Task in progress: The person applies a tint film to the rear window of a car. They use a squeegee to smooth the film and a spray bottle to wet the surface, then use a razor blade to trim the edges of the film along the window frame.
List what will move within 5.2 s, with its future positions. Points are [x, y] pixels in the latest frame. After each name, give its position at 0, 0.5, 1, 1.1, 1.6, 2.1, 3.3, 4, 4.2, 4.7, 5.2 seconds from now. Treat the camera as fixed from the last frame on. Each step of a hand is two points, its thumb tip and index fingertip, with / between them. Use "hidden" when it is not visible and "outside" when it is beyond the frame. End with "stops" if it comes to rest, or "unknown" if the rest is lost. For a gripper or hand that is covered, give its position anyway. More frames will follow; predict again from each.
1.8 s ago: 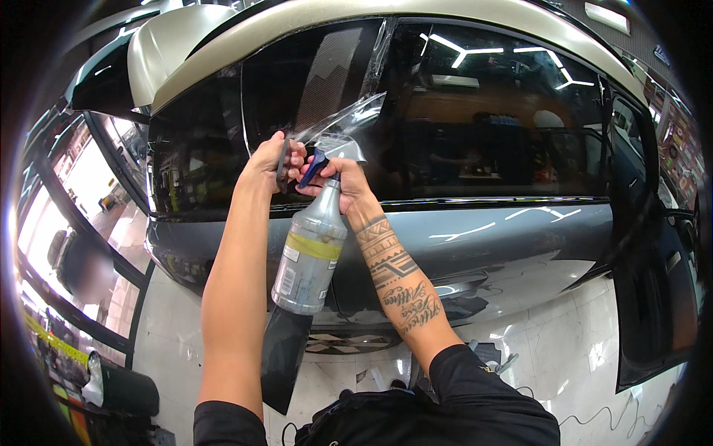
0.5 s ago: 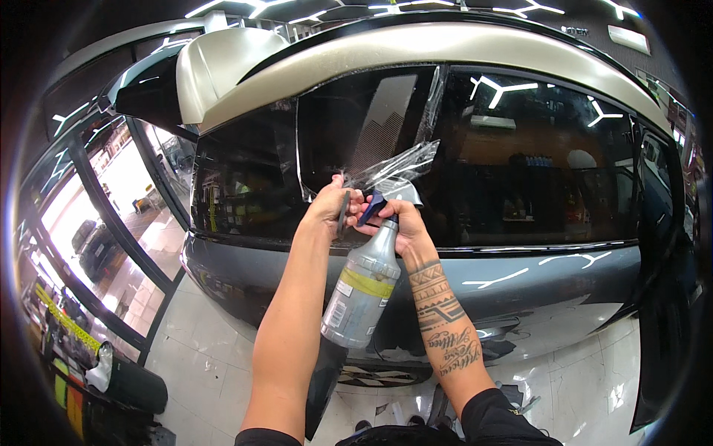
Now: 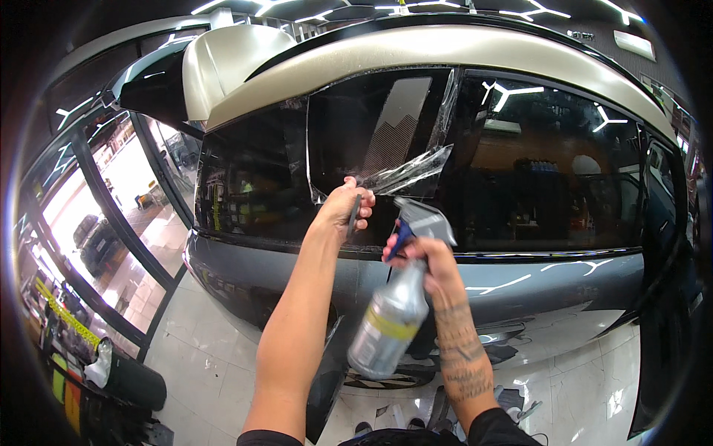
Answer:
translucent spray bottle with yellow band: [393, 312] [454, 408] [483, 413] [479, 409] [465, 402] [449, 397] [449, 397] [449, 397] [449, 397] hidden hidden
black squeegee card: [354, 215] [315, 189] [317, 219] [318, 233] [344, 267] [400, 260] [413, 180] [411, 168] [450, 189] [444, 214] [438, 236]
clear window film sheet: [377, 136] [364, 147] [351, 158] [347, 164] [369, 167] [370, 171] [361, 177] [361, 171] [381, 157] [387, 166] [392, 170]
left hand: [370, 192]/[353, 181] [342, 171]/[338, 171] [355, 195]/[346, 173] [348, 211]/[338, 181] [356, 233]/[354, 200] [392, 222]/[395, 228] [316, 189]/[323, 179] [341, 178]/[344, 167] [354, 170]/[338, 114] [358, 175]/[362, 105] [410, 165]/[456, 152]
right hand: [415, 252]/[399, 237] [449, 409]/[469, 398] [494, 403]/[493, 406] [493, 401]/[491, 405] [477, 392]/[479, 394] [381, 273]/[387, 262] [411, 184]/[408, 177] [405, 177]/[410, 165] [443, 197]/[449, 177] [420, 209]/[431, 214] [441, 200]/[443, 203]

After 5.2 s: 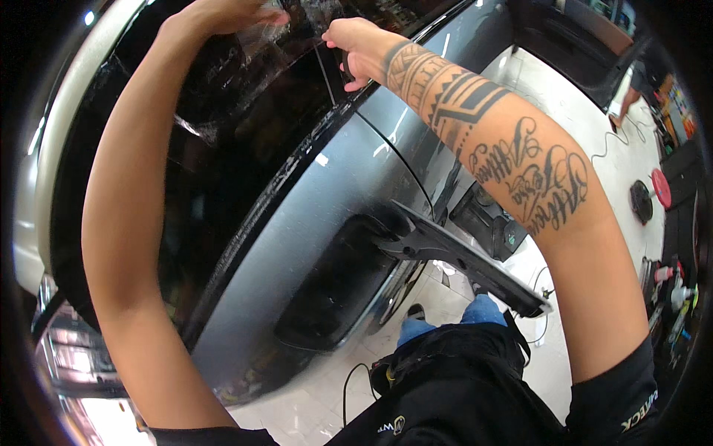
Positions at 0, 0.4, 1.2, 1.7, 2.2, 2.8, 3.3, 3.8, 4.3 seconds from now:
black squeegee card: [349, 71] [356, 75] hidden hidden hidden hidden [322, 71] [181, 94] [212, 64]
clear window film sheet: [247, 61] [270, 59] [256, 48] [244, 36] [234, 34] [201, 68] [213, 48] [211, 60] [217, 47]
left hand: [267, 31]/outside [312, 17]/[339, 1] outside [212, 96]/[228, 71] [242, 108]/[239, 73] [343, 89]/[304, 34] [311, 96]/[300, 52] [182, 85]/[172, 86] [215, 61]/[200, 55]
right hand: [320, 39]/[322, 45] [323, 44]/[342, 46] [322, 40]/[325, 41] [319, 45]/[324, 46] [312, 44]/[342, 52] [303, 54]/[330, 71] [295, 57]/[308, 63] [305, 61]/[324, 62] [301, 60]/[328, 63]

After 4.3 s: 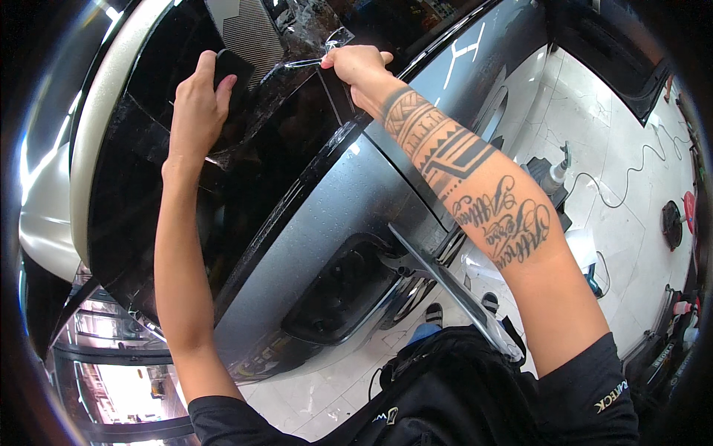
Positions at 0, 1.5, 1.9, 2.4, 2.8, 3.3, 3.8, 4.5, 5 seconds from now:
black squeegee card: [232, 76] [200, 103] [189, 123] [199, 132] [246, 40] [335, 113] [336, 129] [338, 155] [310, 128]
clear window film sheet: [239, 54] [233, 64] [231, 62] [231, 63] [240, 54] [229, 70] [242, 65] [249, 58] [250, 56]
left hand: [234, 74]/[219, 68] [195, 107]/[194, 99] [190, 152]/[233, 103] [213, 123]/[208, 110] [249, 55]/[252, 20] [307, 85]/[316, 88] [315, 68]/[319, 81] [322, 127]/[319, 120] [321, 135]/[311, 99]
right hand: [323, 65]/[352, 66] [322, 67]/[340, 71] [322, 67]/[331, 67] [321, 67]/[334, 73] [326, 66]/[333, 76] [322, 62]/[327, 64] [304, 60]/[313, 55] [315, 59]/[327, 55] [321, 56]/[335, 54]

